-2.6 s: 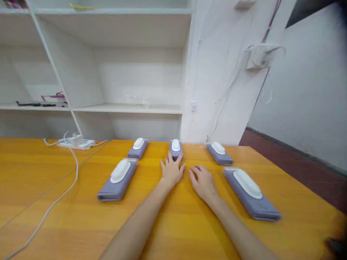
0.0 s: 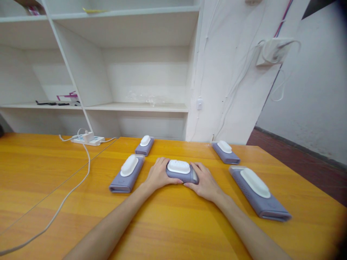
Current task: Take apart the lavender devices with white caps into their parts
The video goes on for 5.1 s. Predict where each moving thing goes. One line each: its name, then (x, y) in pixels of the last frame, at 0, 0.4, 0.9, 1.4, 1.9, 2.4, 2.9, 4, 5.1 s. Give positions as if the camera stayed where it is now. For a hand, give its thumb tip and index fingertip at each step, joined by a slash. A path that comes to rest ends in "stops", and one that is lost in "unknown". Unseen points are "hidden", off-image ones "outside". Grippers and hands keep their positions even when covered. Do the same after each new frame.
clear plastic end cover: (195, 176) (196, 175) (199, 169) (198, 167) (199, 165) (200, 163) stops
small white roller head: hidden (195, 174) (189, 166) (189, 165) (189, 166) (189, 166) (189, 167) (193, 172) (194, 174)
left hand: (181, 183)/(173, 163) (182, 183)/(173, 164) (179, 176)/(169, 160) (179, 176)/(169, 161) (179, 176)/(169, 162) (179, 175)/(170, 161) (178, 177)/(170, 161) (179, 181)/(173, 162) (180, 183)/(174, 162)
right hand: (187, 183)/(189, 163) (188, 184)/(188, 164) (191, 172)/(198, 160) (193, 169)/(199, 162) (196, 169)/(201, 157) (200, 166)/(203, 158) (191, 172)/(195, 160) (185, 182)/(192, 167) (186, 184)/(194, 170)

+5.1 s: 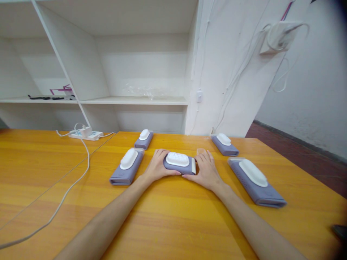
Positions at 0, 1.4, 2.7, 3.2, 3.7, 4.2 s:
small white roller head: (194, 165) (194, 162) (206, 151) (205, 155) stops
right hand: (185, 176)/(193, 162) (186, 173)/(195, 155) (206, 153)/(211, 149) (205, 155)/(207, 154) (205, 157)/(205, 153) (205, 157)/(203, 156)

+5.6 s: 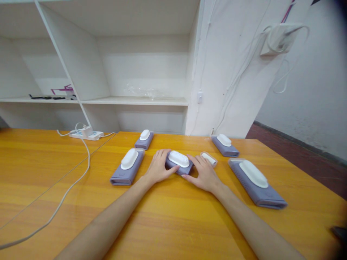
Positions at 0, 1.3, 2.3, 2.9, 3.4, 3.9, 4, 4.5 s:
lavender device body with two keyhole slots: (179, 165) (181, 173) (181, 173) (180, 174) (180, 175) (180, 179) (180, 180) (179, 182)
white oval cap: (179, 159) (178, 164) (179, 165) (179, 166) (179, 166) (180, 170) stops
left hand: (178, 167)/(173, 151) (183, 176)/(177, 149) (183, 176)/(181, 154) (179, 162)/(178, 151) (182, 164)/(181, 157) (181, 163)/(185, 159) (181, 164)/(184, 157) (182, 164)/(182, 156)
right hand: (185, 175)/(187, 156) (180, 186)/(180, 158) (180, 188)/(180, 160) (185, 172)/(183, 160) (183, 176)/(183, 162) (179, 185)/(184, 154) (178, 188)/(183, 155) (174, 189)/(179, 156)

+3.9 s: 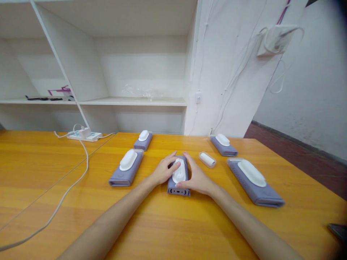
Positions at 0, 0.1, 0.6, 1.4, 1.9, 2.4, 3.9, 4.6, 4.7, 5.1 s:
lavender device body with two keyhole slots: (179, 179) (179, 180) (178, 182) (178, 183) (178, 182) (179, 181) (180, 163) stops
white oval cap: (179, 170) (179, 172) (179, 172) (179, 171) (179, 170) (179, 169) (178, 156) stops
left hand: (180, 164)/(184, 160) (180, 164)/(183, 158) (181, 165)/(181, 156) (181, 165)/(182, 157) (180, 164)/(182, 157) (180, 163)/(181, 157) (177, 162)/(173, 153) stops
right hand: (178, 186)/(183, 155) (177, 189)/(182, 155) (173, 190)/(178, 157) stops

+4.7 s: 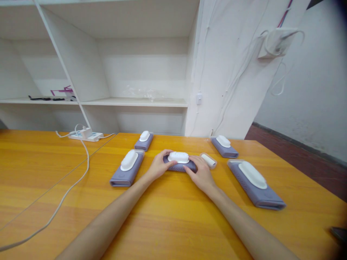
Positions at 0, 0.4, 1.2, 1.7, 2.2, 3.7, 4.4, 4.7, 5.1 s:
lavender device body with two keyhole slots: (179, 164) (179, 165) (177, 166) (178, 160) (171, 153) (178, 152) (180, 150) (179, 151) (176, 152)
white oval cap: (178, 157) (178, 158) (184, 160) (193, 157) (193, 161) stops
lavender end cap: (193, 166) (193, 166) hidden hidden (173, 145) (181, 141) (183, 135) (181, 135) (176, 138)
left hand: (176, 162)/(174, 153) (176, 164)/(174, 154) (183, 165)/(178, 154) (178, 167)/(175, 154) (175, 163)/(167, 151) (179, 167)/(172, 149) (180, 164)/(176, 155) (179, 164)/(176, 156) (179, 167)/(178, 154)
right hand: (186, 166)/(186, 158) (186, 166)/(187, 157) (186, 167)/(188, 153) (193, 162)/(194, 152) (193, 164)/(194, 155) (179, 166)/(181, 155) (184, 163)/(189, 151) (183, 164)/(186, 152) (181, 167)/(184, 154)

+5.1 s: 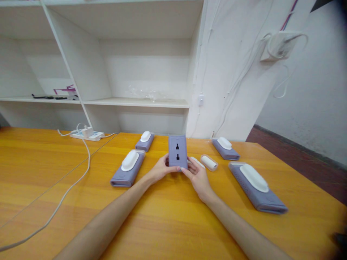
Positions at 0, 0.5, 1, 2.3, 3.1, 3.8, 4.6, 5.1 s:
lavender device body with two keyhole slots: (178, 153) (179, 155) (191, 156) (187, 157) (188, 159) (189, 158) (191, 158) (194, 154)
lavender end cap: (177, 139) (179, 139) (176, 164) (182, 173) stops
left hand: (181, 169)/(179, 155) (181, 170)/(182, 158) (180, 163)/(180, 154) (184, 175)/(186, 161) (186, 176)/(187, 163) (185, 175)/(188, 163) (188, 175)/(187, 163) (186, 179)/(187, 166)
right hand: (183, 168)/(185, 156) (184, 166)/(183, 158) (186, 165)/(185, 159) (188, 165)/(185, 160) (189, 164)/(186, 160) (189, 163)/(187, 161) (191, 163)/(189, 160) (194, 161)/(190, 159)

